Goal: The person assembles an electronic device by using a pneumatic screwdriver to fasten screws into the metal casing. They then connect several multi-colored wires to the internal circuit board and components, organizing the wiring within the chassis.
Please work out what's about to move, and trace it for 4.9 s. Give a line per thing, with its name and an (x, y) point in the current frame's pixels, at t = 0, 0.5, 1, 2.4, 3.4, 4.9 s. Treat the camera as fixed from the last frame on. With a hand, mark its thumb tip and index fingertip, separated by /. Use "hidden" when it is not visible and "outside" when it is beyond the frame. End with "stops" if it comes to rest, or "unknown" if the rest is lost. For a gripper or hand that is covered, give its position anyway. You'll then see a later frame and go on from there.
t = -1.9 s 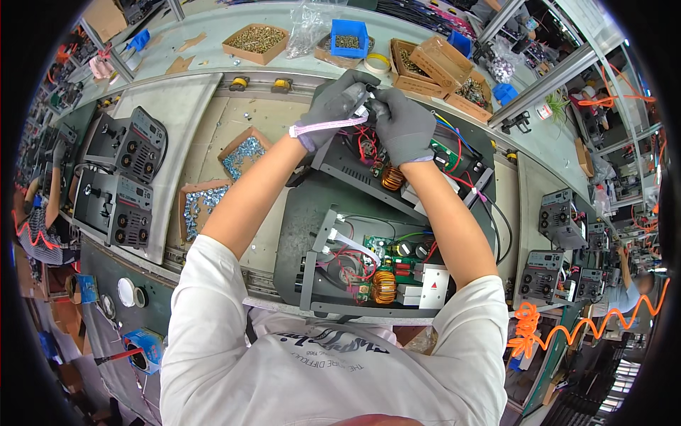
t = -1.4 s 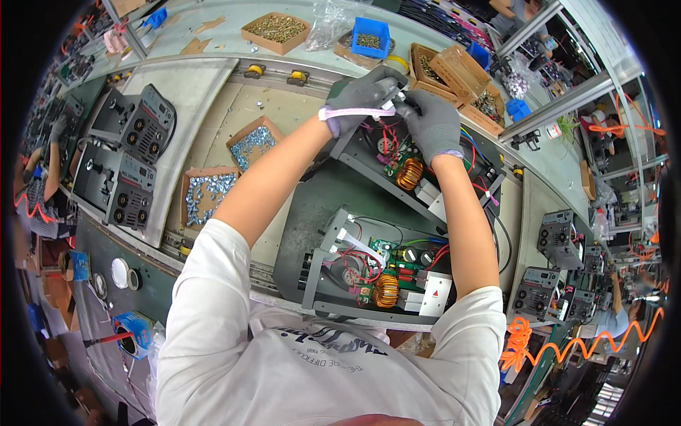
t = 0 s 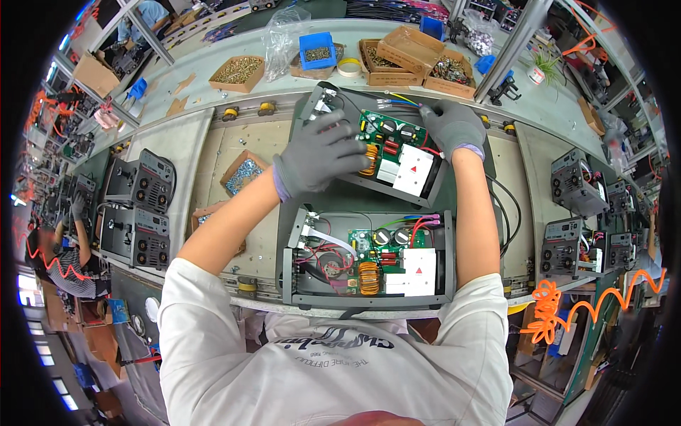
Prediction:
open metal chassis with circuit board: (378, 144) (376, 147) (382, 150) (394, 158) (392, 158) (382, 163)
red wires with pink connectors: (431, 150) (431, 150) (431, 150) (429, 163) (423, 161) (421, 138)
left hand: (342, 166)/(361, 162) (306, 159)/(332, 155) (354, 150)/(348, 147) (340, 145)/(336, 141) (341, 144)/(338, 139) (343, 139)/(341, 124)
right hand: (424, 110)/(435, 114) (424, 109)/(435, 113) (423, 107)/(433, 110) (422, 109)/(432, 116) (419, 114)/(428, 123) (429, 124)/(432, 130)

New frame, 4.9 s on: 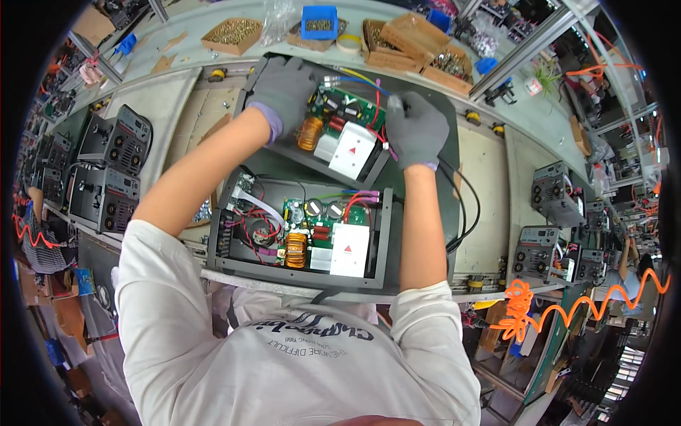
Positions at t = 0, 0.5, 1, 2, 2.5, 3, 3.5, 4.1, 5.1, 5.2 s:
open metal chassis with circuit board: (322, 120) (322, 120) (322, 120) (322, 120) (322, 120) (322, 120) (268, 115) (279, 116) (282, 113) (287, 114)
red wires with pink connectors: (378, 106) (356, 109) (330, 102) (328, 90) (322, 98) (327, 99) (326, 103) (317, 101) (297, 92) (297, 92)
yellow, blue and brown wire bundle: (354, 78) (354, 78) (354, 78) (354, 78) (354, 78) (354, 78) (337, 77) (344, 76) (337, 75) (333, 75)
left hand: (301, 105)/(302, 89) (351, 129)/(356, 93) (323, 110)/(340, 92) (323, 103)/(328, 84) (327, 95)/(329, 89) (284, 52)/(284, 36) (296, 71)/(298, 67) (300, 71)/(298, 68) (294, 70)/(296, 70) (291, 71)/(294, 73)
right hand: (395, 97)/(400, 104) (363, 99)/(373, 92) (351, 101)/(362, 95) (345, 96)/(347, 89) (339, 103)/(339, 92) (344, 104)/(350, 101) (350, 112)/(358, 108) (353, 103)/(362, 101) (354, 86)/(357, 62) (354, 77)/(367, 55)

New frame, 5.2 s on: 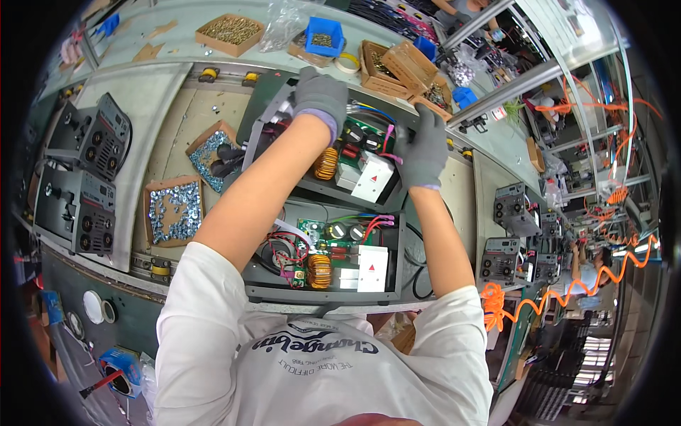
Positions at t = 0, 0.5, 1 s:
left hand: (334, 97)/(332, 99) (342, 103)/(345, 95) (343, 115)/(343, 95)
right hand: (402, 122)/(418, 106) (379, 128)/(369, 115) (381, 122)/(376, 111)

